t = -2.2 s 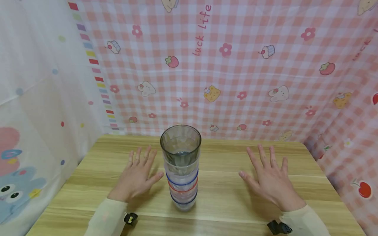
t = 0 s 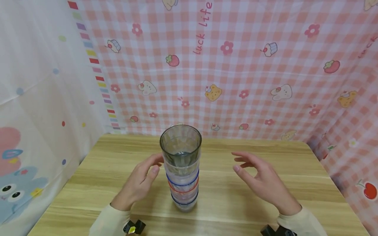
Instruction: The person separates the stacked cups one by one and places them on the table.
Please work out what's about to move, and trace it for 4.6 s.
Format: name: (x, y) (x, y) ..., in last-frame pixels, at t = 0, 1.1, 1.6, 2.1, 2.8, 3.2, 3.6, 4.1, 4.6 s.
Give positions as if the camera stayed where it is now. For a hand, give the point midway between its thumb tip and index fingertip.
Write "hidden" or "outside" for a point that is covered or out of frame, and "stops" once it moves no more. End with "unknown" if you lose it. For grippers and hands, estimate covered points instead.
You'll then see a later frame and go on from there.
smoky green cup: (181, 148) (181, 148) (181, 148) (181, 148) (182, 148) (181, 148) (183, 144) (184, 137) (193, 129)
left hand: (164, 157) (170, 155) (174, 155) (180, 154) stops
right hand: (229, 158) (206, 155) (199, 154) (194, 148) (181, 144) (181, 145) (183, 143) (186, 137) (190, 128)

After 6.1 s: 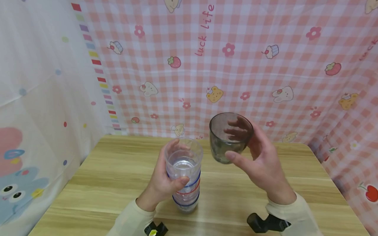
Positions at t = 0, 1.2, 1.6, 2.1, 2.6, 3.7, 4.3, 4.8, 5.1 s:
smoky green cup: (230, 137) (242, 153) (243, 158) (249, 162) (254, 164) (263, 168) (266, 165) (271, 162) (272, 159)
right hand: (228, 134) (240, 150) (241, 154) (246, 158) (252, 161) (261, 164) (266, 162) (269, 158) (272, 156)

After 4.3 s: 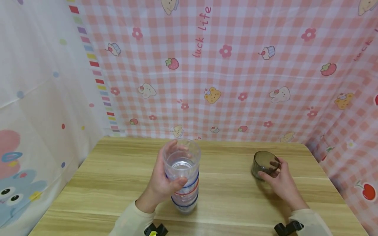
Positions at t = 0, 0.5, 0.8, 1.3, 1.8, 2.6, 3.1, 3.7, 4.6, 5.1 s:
smoky green cup: (265, 165) (269, 162) (270, 159) (270, 155) (270, 152) stops
right hand: (264, 162) (267, 158) (270, 156) (269, 153) (269, 150) (273, 155) (272, 157) (267, 160) (254, 158) (248, 158)

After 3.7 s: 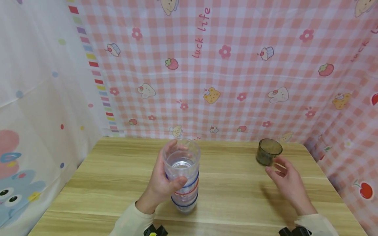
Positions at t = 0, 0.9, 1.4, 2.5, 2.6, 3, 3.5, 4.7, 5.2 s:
left hand: (181, 155) (182, 157) (182, 160) (182, 161) stops
right hand: (266, 160) (253, 157) (248, 158) (232, 159) (231, 159) (226, 159) (217, 159) (193, 158) (187, 157)

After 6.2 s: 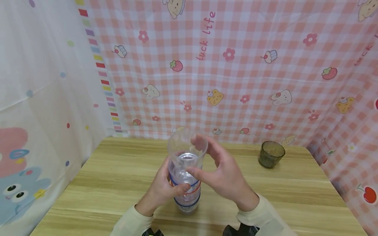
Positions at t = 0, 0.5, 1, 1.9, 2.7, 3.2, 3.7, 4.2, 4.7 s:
clear plastic cup: (187, 149) (194, 144) (200, 145) (218, 150) (228, 157) (233, 162) (237, 167) (240, 172) (240, 175)
right hand: (190, 151) (197, 145) (203, 144) (220, 145) (227, 153) (231, 159) (236, 163) (238, 167) (239, 172)

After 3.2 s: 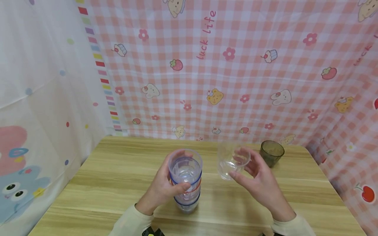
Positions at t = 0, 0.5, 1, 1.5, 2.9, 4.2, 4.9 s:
clear plastic cup: (233, 161) (237, 166) (239, 171) (240, 174) (243, 158) (246, 152) (246, 152)
right hand: (231, 158) (235, 162) (237, 166) (239, 171) (240, 159) (246, 154) (250, 161)

